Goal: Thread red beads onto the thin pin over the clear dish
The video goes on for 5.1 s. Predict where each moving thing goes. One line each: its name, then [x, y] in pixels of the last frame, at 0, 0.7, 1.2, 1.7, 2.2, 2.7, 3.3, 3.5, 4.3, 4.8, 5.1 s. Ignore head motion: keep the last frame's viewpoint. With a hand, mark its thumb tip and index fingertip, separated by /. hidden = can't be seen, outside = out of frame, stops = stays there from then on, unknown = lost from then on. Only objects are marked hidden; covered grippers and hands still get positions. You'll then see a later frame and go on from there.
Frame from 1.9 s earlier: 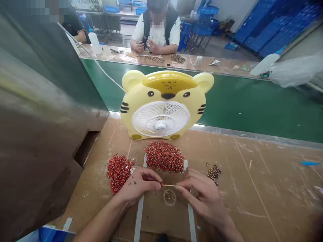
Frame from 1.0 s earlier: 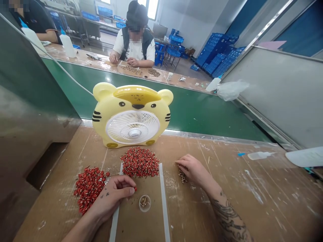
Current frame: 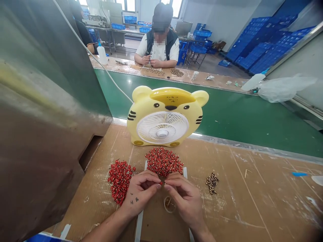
thin wooden pin: [169, 201] [169, 201] [169, 201] [169, 201] [169, 201] [169, 199] [172, 204] [177, 190] [172, 186] [174, 190] [169, 201]
red bead: hidden hidden hidden hidden [160, 179] [161, 181] [163, 184] stops
left hand: [160, 185]/[161, 186] [159, 186]/[162, 188] [135, 167]/[140, 165] [134, 167]/[136, 173] [159, 181]/[159, 181] [162, 181]/[162, 177] [164, 186]/[165, 183] stops
right hand: [166, 185]/[164, 187] [163, 185]/[160, 188] [176, 162]/[173, 164] [185, 185]/[182, 187] [171, 196]/[172, 201] [173, 201]/[173, 206] [180, 202]/[180, 209] [187, 190]/[186, 195] [181, 186]/[180, 191] [182, 190]/[182, 196] [174, 201]/[175, 208]

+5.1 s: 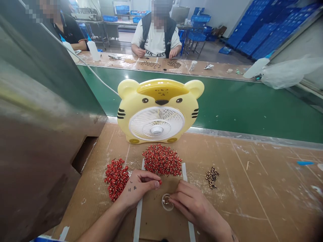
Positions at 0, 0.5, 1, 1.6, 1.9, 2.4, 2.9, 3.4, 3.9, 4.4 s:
thin wooden pin: [167, 199] [170, 186] [168, 185] [172, 185] [167, 202] [170, 199] [167, 185] [171, 199] [168, 202] [168, 202]
small metal cap: hidden hidden hidden hidden hidden hidden hidden hidden [214, 183] [202, 179]
right hand: [172, 199]/[173, 206] [181, 187]/[181, 194] [177, 185]/[177, 192] [180, 186]/[183, 194] [173, 202]/[176, 210] [178, 199]/[180, 206] [175, 185]/[177, 194] [177, 195]/[185, 205] [219, 183]/[215, 185] [204, 182]/[202, 184]

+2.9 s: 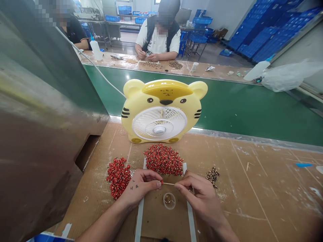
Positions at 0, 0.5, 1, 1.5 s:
thin wooden pin: [169, 184] [173, 197] [169, 200] [169, 200]
small metal cap: hidden hidden [215, 183] [203, 178]
right hand: [178, 183]/[179, 192] [179, 193]/[186, 203] [220, 183]/[216, 185] [206, 181]/[203, 184]

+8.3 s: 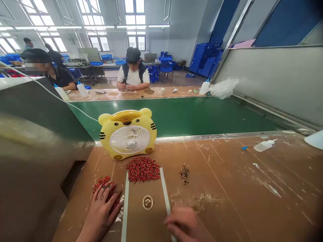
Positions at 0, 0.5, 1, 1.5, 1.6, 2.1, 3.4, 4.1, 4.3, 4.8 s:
red bead: hidden hidden hidden [135, 184] [136, 184] [141, 189] [143, 191] [142, 190] [142, 187] [139, 184]
small metal cap: hidden hidden hidden hidden hidden hidden hidden [183, 182] [171, 183] [139, 183]
left hand: [117, 202]/[120, 193] [117, 193]/[122, 191] [130, 182]/[129, 185] [134, 184]/[134, 184] [134, 185]/[134, 184] [140, 191]/[141, 189] [142, 192]/[143, 193] [143, 191]/[143, 191] [141, 189]/[142, 188] [137, 186]/[139, 185]
right hand: [167, 217]/[166, 219] [155, 203]/[155, 201] [152, 198]/[150, 206] [151, 198]/[152, 207] [152, 198]/[153, 207] [153, 200]/[154, 208] [156, 197]/[161, 201] [186, 185]/[186, 191] [173, 187]/[171, 190] [140, 184]/[139, 185]

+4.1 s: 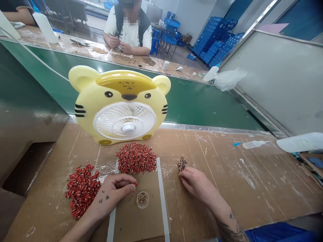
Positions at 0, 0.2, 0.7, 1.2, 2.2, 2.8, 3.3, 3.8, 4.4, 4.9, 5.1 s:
thin wooden pin: [143, 198] [143, 198] [143, 198] [143, 198] [143, 198] [142, 203] [140, 201] [143, 196] [148, 181] [145, 179] [149, 180]
small metal cap: [179, 174] [169, 177] [135, 179] [134, 183] hidden hidden hidden hidden hidden hidden hidden
left hand: [136, 186]/[136, 185] [135, 184]/[135, 182] [131, 182]/[134, 182] [131, 184]/[134, 186] [97, 171]/[101, 177] [133, 179]/[135, 174] [132, 178]/[135, 175] [135, 184]/[137, 180] stops
right hand: [183, 177]/[181, 183] [172, 182]/[170, 184] [136, 182]/[134, 183] [136, 183]/[131, 185] [148, 195]/[148, 197] [145, 205]/[147, 208] [142, 203]/[144, 207] [146, 195]/[147, 200] [157, 179]/[158, 185] [153, 176]/[154, 184] [158, 179]/[159, 186]

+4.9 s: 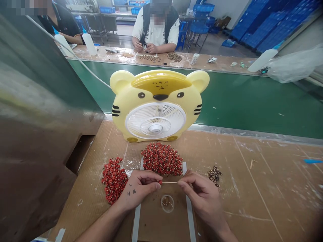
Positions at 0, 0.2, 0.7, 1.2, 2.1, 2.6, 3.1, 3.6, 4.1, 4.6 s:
thin wooden pin: [170, 182] [175, 184] [167, 202] [172, 186] [168, 205] [168, 201] stops
small metal cap: hidden hidden hidden hidden hidden hidden hidden [208, 179] [209, 181] [172, 176]
right hand: [181, 182]/[181, 190] [185, 185]/[187, 194] [173, 200]/[175, 209] [184, 187]/[187, 196] [175, 203]/[180, 209] [183, 198]/[176, 193] [218, 187]/[212, 187] [215, 186]/[208, 184] [211, 186]/[210, 188] [176, 176]/[175, 173]

